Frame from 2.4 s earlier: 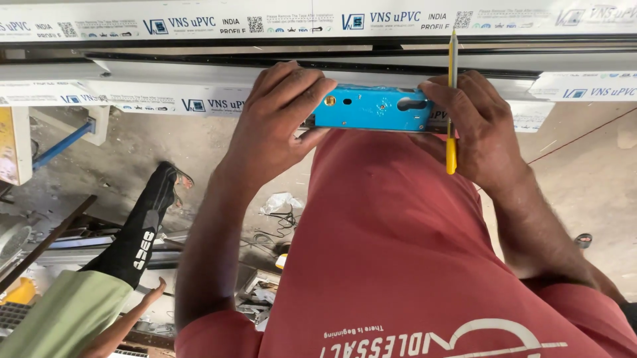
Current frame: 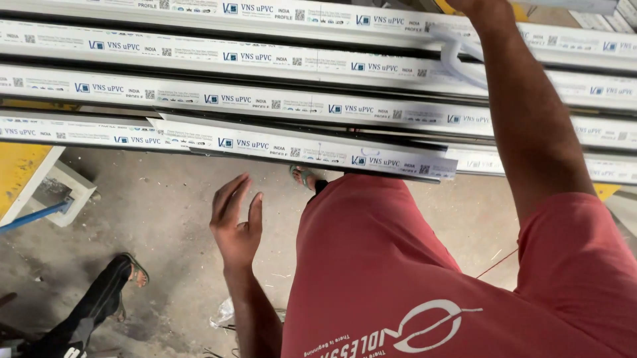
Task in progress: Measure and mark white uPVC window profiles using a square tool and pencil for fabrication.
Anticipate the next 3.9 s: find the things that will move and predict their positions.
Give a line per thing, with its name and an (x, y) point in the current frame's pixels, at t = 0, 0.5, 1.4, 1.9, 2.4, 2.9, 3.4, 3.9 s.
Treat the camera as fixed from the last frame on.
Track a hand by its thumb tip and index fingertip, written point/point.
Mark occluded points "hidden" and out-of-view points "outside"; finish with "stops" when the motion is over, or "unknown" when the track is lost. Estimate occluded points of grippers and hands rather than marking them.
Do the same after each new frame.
pen with yellow cap: hidden hidden (458, 93) (347, 199) (427, 160) (425, 163) (430, 163) (421, 170)
white door handle with backplate: (460, 55) (460, 55) (472, 74) (348, 168) (341, 167) (351, 175) stops
short white uPVC profile: (307, 147) (307, 147) (307, 147) (307, 147) (317, 136) (337, 126) (350, 112) (347, 116)
left hand: (258, 193)/(250, 180) (266, 195)/(260, 184) (324, 196)/(324, 184) (332, 180)/(337, 166) (323, 167)/(322, 158) (330, 172)/(328, 162) (333, 169)/(329, 166) (333, 167)/(327, 161)

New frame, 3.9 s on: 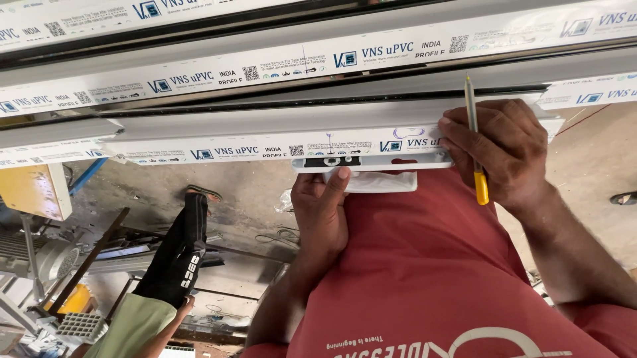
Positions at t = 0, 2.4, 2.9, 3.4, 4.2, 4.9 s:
pen with yellow cap: (476, 140) (487, 187) (537, 205) (573, 240) (635, 233) outside
white door handle with backplate: (371, 166) hidden hidden (387, 211) (450, 219) (458, 216)
short white uPVC profile: (328, 134) (412, 156) (437, 166) (437, 184) (395, 172) (393, 172)
right hand: (435, 138)/(442, 126) (479, 197)/(485, 182) (521, 220)/(541, 194) (565, 258)/(550, 245) (598, 217)/(602, 204) (606, 211)/(603, 203)

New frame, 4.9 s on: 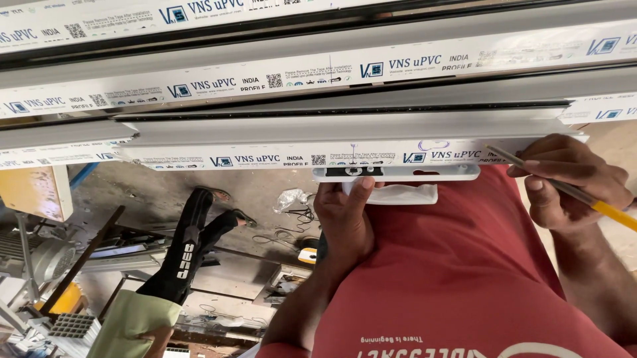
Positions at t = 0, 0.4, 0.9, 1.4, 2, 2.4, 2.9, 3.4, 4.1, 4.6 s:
pen with yellow cap: (565, 187) (561, 188) (553, 199) (532, 198) (528, 200) (532, 201) (419, 201) stops
white door handle with backplate: (395, 178) (392, 176) (389, 169) (386, 168) (383, 169) (377, 170) (374, 178) stops
short white uPVC profile: (343, 142) (343, 140) (319, 141) stops
left hand: (368, 179)/(362, 169) (365, 177)/(356, 167) (368, 169)/(361, 162) (365, 168)/(356, 159) (361, 169)/(353, 161) (358, 171)/(348, 163) (361, 176)/(351, 163) (363, 178)/(352, 164) (361, 178)/(349, 163) (363, 176)/(355, 165)
right hand: (530, 170)/(529, 163) (520, 171)/(520, 163) (505, 170)/(516, 172) (489, 172)/(497, 170) (488, 173)/(494, 171) (493, 175)/(494, 170) (397, 185)/(392, 181) (394, 183)/(392, 182) (395, 186)/(392, 184) (394, 190)/(389, 184)

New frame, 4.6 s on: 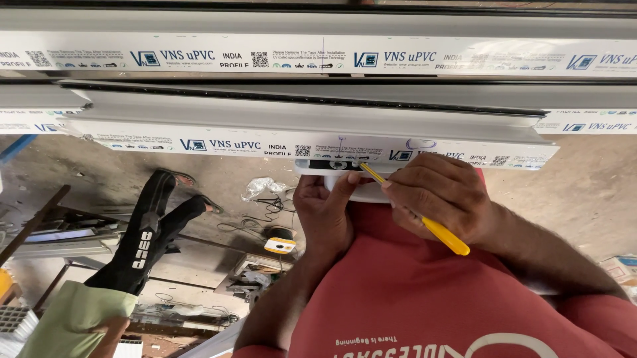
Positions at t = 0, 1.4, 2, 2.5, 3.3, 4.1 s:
pen with yellow cap: (414, 208) (417, 208) (563, 159) (552, 158) (548, 164) (473, 252)
white door handle with backplate: (364, 177) (372, 180) (387, 178) (386, 180) (396, 188) (416, 328)
short white uPVC profile: (309, 133) (309, 133) (338, 137) (338, 138) (343, 141) (378, 245)
left hand: (354, 174)/(345, 162) (351, 175)/(342, 159) (352, 175)/(345, 165) (351, 176)/(342, 165) (355, 176)/(347, 164) (355, 260)/(340, 232)
right hand: (388, 191)/(387, 186) (391, 191)/(390, 185) (544, 145)/(544, 139) (536, 144)/(535, 136) (531, 149)/(529, 143) (435, 278)/(446, 247)

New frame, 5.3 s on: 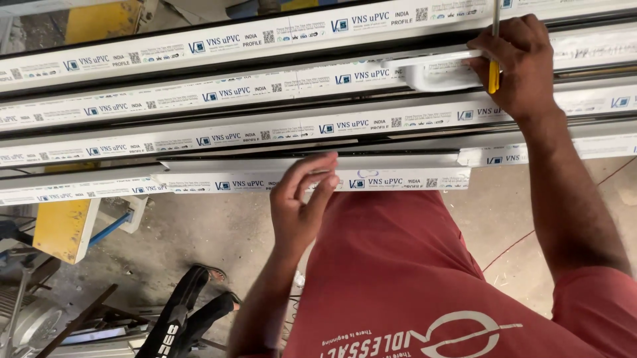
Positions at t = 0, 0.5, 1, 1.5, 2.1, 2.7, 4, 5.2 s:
pen with yellow cap: (495, 42) (499, 55) (553, 78) (581, 137) (498, 198) (416, 222) (441, 171) (432, 125)
metal try square: hidden hidden hidden hidden (285, 133) (367, 204) (370, 103) (371, 102)
right hand: (469, 60)/(477, 52) (460, 79)/(472, 62) (520, 94)/(523, 80) (551, 111)/(554, 97) (448, 238)/(451, 196) (390, 229)/(387, 211) (432, 165)/(432, 160) (419, 120)/(420, 116)

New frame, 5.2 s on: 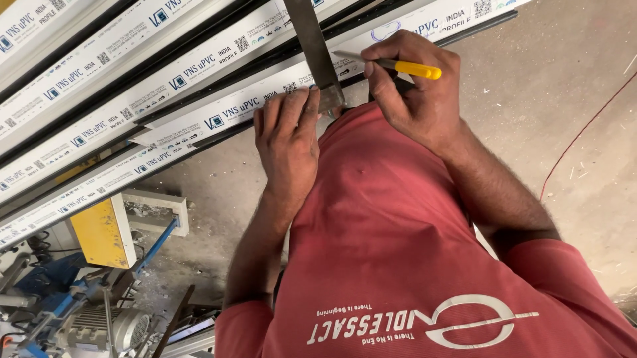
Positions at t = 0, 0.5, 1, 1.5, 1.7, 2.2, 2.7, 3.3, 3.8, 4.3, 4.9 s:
pen with yellow cap: (388, 64) (383, 64) (384, 62) (390, 78) (406, 74) (570, 39) (496, 61) (475, 45) (471, 39) (470, 40) (551, 61)
metal try square: (318, 58) (321, 57) (322, 56) (325, 56) (324, 55) (382, 48) (388, 34) (387, 33) (386, 34) (386, 32) (394, 36)
left hand: (319, 113)/(318, 90) (316, 109)/(318, 89) (318, 108)/(318, 88) (320, 107)/(320, 86) (324, 107)/(320, 86) (370, 106)/(371, 86) (379, 94)/(383, 74) (379, 94)/(382, 71) (379, 96)/(382, 71) (379, 94)/(381, 70) (385, 100)/(385, 76)
right hand: (370, 63)/(371, 58) (368, 63)/(368, 57) (373, 62)/(370, 60) (381, 78)/(379, 75) (389, 72)/(389, 72) (565, 32)/(569, 31) (487, 55)/(486, 49) (463, 44)/(461, 41) (458, 38)/(457, 35) (460, 40)/(459, 41) (521, 64)/(517, 60)

